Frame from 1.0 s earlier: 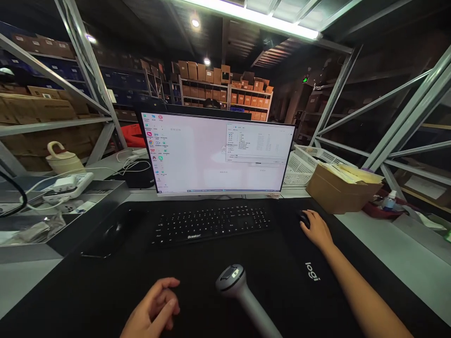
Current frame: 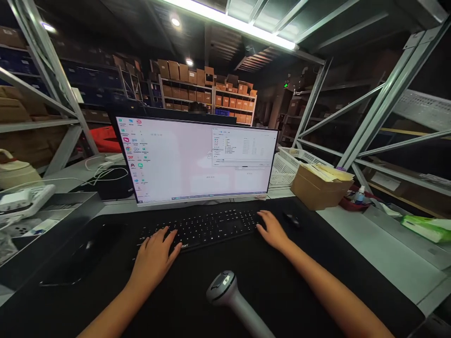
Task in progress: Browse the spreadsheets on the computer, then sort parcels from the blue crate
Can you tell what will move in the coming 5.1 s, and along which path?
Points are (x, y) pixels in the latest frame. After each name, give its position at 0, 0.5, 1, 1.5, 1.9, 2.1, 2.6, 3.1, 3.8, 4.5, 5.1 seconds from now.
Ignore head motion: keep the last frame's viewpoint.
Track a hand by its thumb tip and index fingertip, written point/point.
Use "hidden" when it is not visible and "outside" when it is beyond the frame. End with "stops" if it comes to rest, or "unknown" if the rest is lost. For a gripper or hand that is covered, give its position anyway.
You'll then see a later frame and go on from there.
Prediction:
right hand: (261, 223)/(258, 212) (251, 223)/(249, 215) (249, 230)/(245, 221) (251, 230)/(245, 224) (251, 229)/(246, 225) (250, 229)/(249, 232) (258, 223)/(254, 219) (222, 237)/(214, 227) (291, 223)/(291, 211) (290, 221)/(288, 211) (254, 223)/(249, 212)

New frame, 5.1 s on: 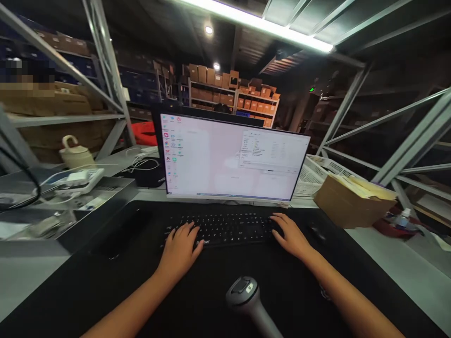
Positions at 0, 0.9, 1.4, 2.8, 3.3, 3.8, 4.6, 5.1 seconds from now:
left hand: (199, 237)/(199, 227) (165, 233)/(178, 232) (188, 237)/(195, 230) (196, 238)/(197, 230) (195, 238)/(196, 230) (195, 237)/(195, 229) (184, 236)/(190, 225) (170, 235)/(180, 235)
right hand: (275, 229)/(270, 217) (205, 231)/(201, 225) (217, 236)/(213, 235) (212, 238)/(209, 230) (234, 222)/(232, 216) (234, 221)/(234, 213) (217, 234)/(214, 225) (218, 235)/(214, 228)

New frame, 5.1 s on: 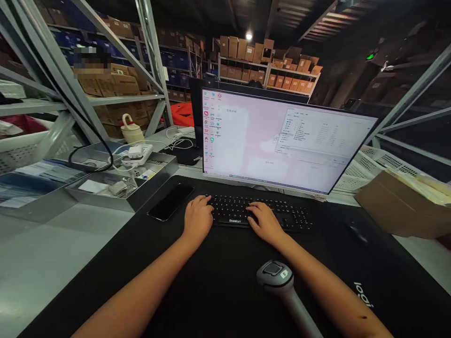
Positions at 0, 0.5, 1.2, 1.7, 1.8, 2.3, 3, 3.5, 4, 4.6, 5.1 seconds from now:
left hand: (207, 210)/(215, 211) (226, 215)/(228, 208) (230, 214)/(227, 208) (227, 215)/(227, 208) (227, 214)/(228, 208) (229, 216)/(228, 209) (228, 214)/(227, 207) (228, 214)/(226, 207) (229, 213)/(225, 207) (227, 213)/(227, 208) (225, 216)/(227, 211)
right hand: (250, 218)/(245, 210) (239, 221)/(235, 210) (339, 232)/(329, 232) (332, 228)/(324, 216) (313, 230)/(304, 219) (242, 217)/(242, 204) (362, 234)/(361, 224) (352, 236)/(351, 222) (352, 236)/(350, 222) (347, 230)/(347, 217) (345, 235)/(345, 223)

